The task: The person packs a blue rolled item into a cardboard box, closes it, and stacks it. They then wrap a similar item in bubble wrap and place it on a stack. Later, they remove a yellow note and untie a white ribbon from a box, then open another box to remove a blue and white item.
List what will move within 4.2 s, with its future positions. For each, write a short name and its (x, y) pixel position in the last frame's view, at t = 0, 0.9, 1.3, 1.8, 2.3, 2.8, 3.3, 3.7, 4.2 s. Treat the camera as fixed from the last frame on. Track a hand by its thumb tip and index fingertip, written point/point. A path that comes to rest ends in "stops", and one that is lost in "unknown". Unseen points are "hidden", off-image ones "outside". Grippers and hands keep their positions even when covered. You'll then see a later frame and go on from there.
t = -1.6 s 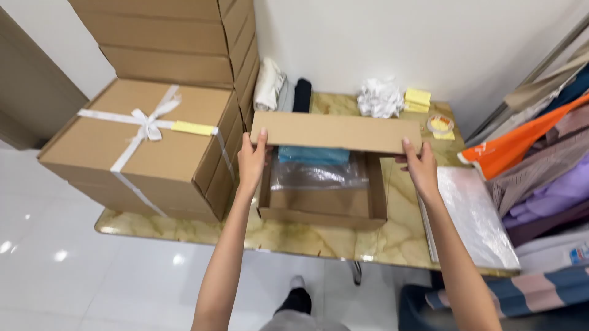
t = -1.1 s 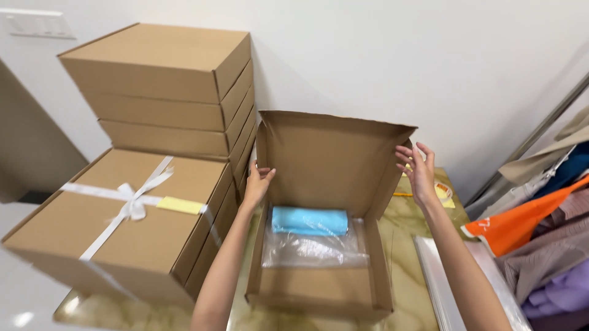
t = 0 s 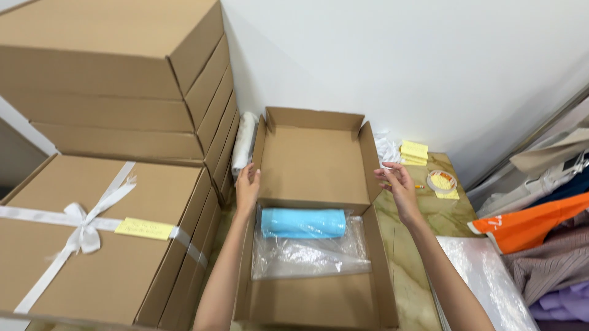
brown cardboard mailer box: (315, 210) (315, 214) (315, 214) (315, 214) (322, 216) stops
clear plastic zip bag: (309, 248) (313, 251) (312, 253) (311, 253) (319, 228) (271, 230) (219, 252) (224, 247) (208, 253)
light blue rolled cloth: (303, 223) (303, 223) (303, 223) (303, 223) (305, 231) (272, 248) (221, 270) (224, 275) (229, 266)
left hand: (258, 172)/(254, 164) (277, 266)/(265, 247) (289, 288)/(283, 262) (300, 283)/(303, 259) (300, 234)/(307, 225) (251, 216)/(256, 205) (198, 244)/(205, 235) (198, 245)/(198, 236) (233, 235)/(228, 224)
right hand: (386, 171)/(384, 164) (376, 263)/(377, 249) (346, 286)/(338, 262) (326, 270)/(317, 266) (380, 253)/(391, 239) (380, 253)/(386, 249) stops

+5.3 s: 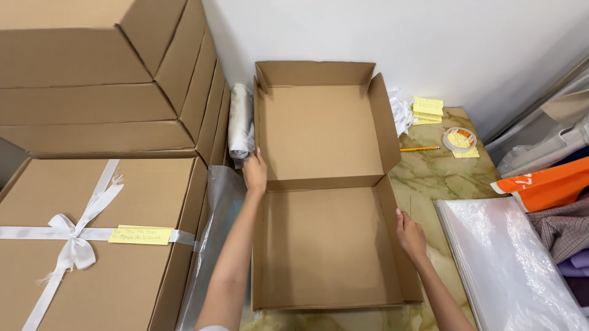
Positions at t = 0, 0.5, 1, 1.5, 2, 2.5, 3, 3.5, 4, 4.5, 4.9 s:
brown cardboard mailer box: (324, 188) (327, 194) (332, 206) (331, 238) (338, 234) (335, 241) (336, 245) (333, 241) (333, 249) (331, 247) (328, 250)
left hand: (257, 149)/(259, 158) (256, 180)/(252, 176) (260, 214)/(257, 190) (257, 199)/(256, 194) (271, 199)/(264, 188) (251, 259)/(254, 238) (256, 271)/(247, 259) (256, 268)/(253, 270) (262, 273)/(253, 285) (257, 283)/(250, 297) (251, 287)/(249, 299)
right hand: (398, 212)/(396, 216) (400, 204)/(410, 196) (414, 186)/(404, 179) (397, 202)/(391, 191) (391, 208)/(390, 192) (417, 253)/(413, 228) (420, 250)/(415, 247) (416, 248)/(414, 256) (407, 260)/(418, 268) (406, 262)/(413, 269) (402, 266)/(407, 272)

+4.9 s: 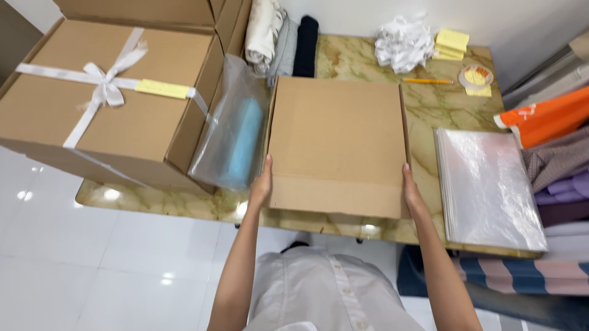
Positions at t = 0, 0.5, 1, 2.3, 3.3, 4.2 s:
brown cardboard mailer box: (337, 145) (343, 158) (344, 161) (343, 152) outside outside
left hand: (268, 155)/(263, 176) (270, 166)/(264, 186) (269, 168)/(266, 189) (266, 163)/(257, 178) (59, 2)/(106, 22) outside
right hand: (403, 158)/(406, 173) (412, 180)/(409, 188) (413, 177)/(410, 193) (357, 179)/(375, 163) (364, 70)/(398, 86) outside

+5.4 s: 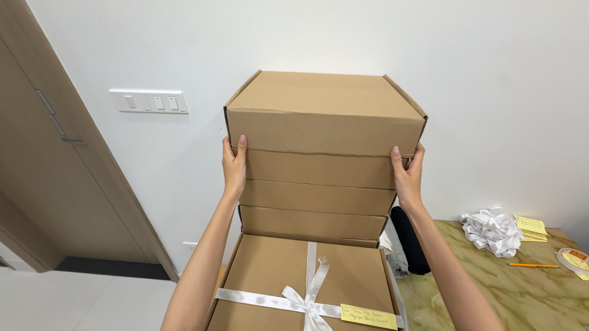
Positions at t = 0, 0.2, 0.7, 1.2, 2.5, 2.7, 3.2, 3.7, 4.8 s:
brown cardboard mailer box: (325, 115) (324, 113) (323, 114) (336, 127) hidden hidden hidden hidden hidden
clear plastic zip bag: (398, 294) (398, 294) (398, 294) (398, 294) outside (403, 322) outside outside outside
light blue rolled cloth: hidden hidden hidden hidden outside outside outside (399, 327) outside
left hand: (243, 136)/(239, 133) (240, 136)/(237, 134) (248, 141)/(231, 135) (276, 221)/(278, 211) outside outside outside outside outside
right hand: (394, 149)/(409, 138) (391, 148)/(406, 140) (388, 147)/(412, 136) (413, 235)/(428, 213) outside (464, 324)/outside outside outside (521, 321)/(512, 312)

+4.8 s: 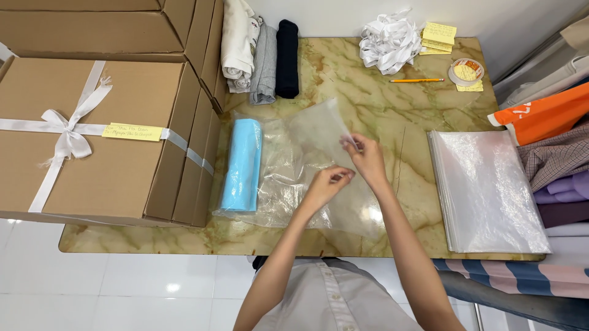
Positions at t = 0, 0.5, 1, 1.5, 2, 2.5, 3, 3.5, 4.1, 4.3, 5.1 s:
clear plastic zip bag: (299, 170) (298, 175) (293, 176) (295, 174) (295, 171) (290, 167) (296, 163) (305, 157) (320, 169) (325, 172) (324, 166)
left hand: (350, 178)/(353, 173) (320, 138)/(323, 137) (319, 139)/(321, 141) (272, 128)/(274, 128) (290, 143)/(273, 144) (343, 177)/(341, 185) (323, 180)/(326, 184) (335, 172)/(333, 178) (257, 179)/(251, 172) (245, 179)/(233, 169) (237, 175)/(239, 165)
right hand: (347, 146)/(343, 139) (336, 156)/(337, 141) (325, 149)/(329, 149) (375, 199)/(380, 200) (365, 211)/(373, 209) (352, 186)/(355, 192) (364, 182)/(371, 170) (337, 173)/(333, 169) (306, 155)/(293, 163) (288, 172)/(286, 168) (235, 161)/(248, 165)

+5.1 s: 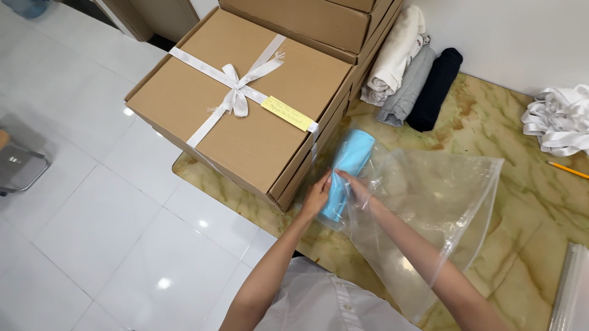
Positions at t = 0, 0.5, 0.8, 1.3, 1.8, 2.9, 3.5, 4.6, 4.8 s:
clear plastic zip bag: (410, 207) (413, 212) (417, 204) (427, 220) (384, 200) (398, 207) (398, 207) (396, 197) (395, 197)
light blue rolled cloth: (346, 175) (348, 172) (360, 174) (415, 184) (540, 273) (450, 95) (432, 54) (422, 49) (422, 49)
left hand: (332, 179)/(335, 170) (335, 174)/(337, 170) (342, 176)/(333, 173) (342, 155)/(345, 157) (315, 167)/(315, 165) (460, 112)/(428, 109) (435, 72)/(409, 69) (365, 151)/(360, 137) (365, 146)/(355, 132)
right hand: (332, 164)/(337, 171) (331, 157)/(334, 173) (345, 167)/(365, 166) (401, 179)/(421, 174) (510, 256)/(551, 255) (457, 103)/(453, 112) (441, 122)/(437, 125) (455, 197)/(470, 188) (458, 195)/(472, 186)

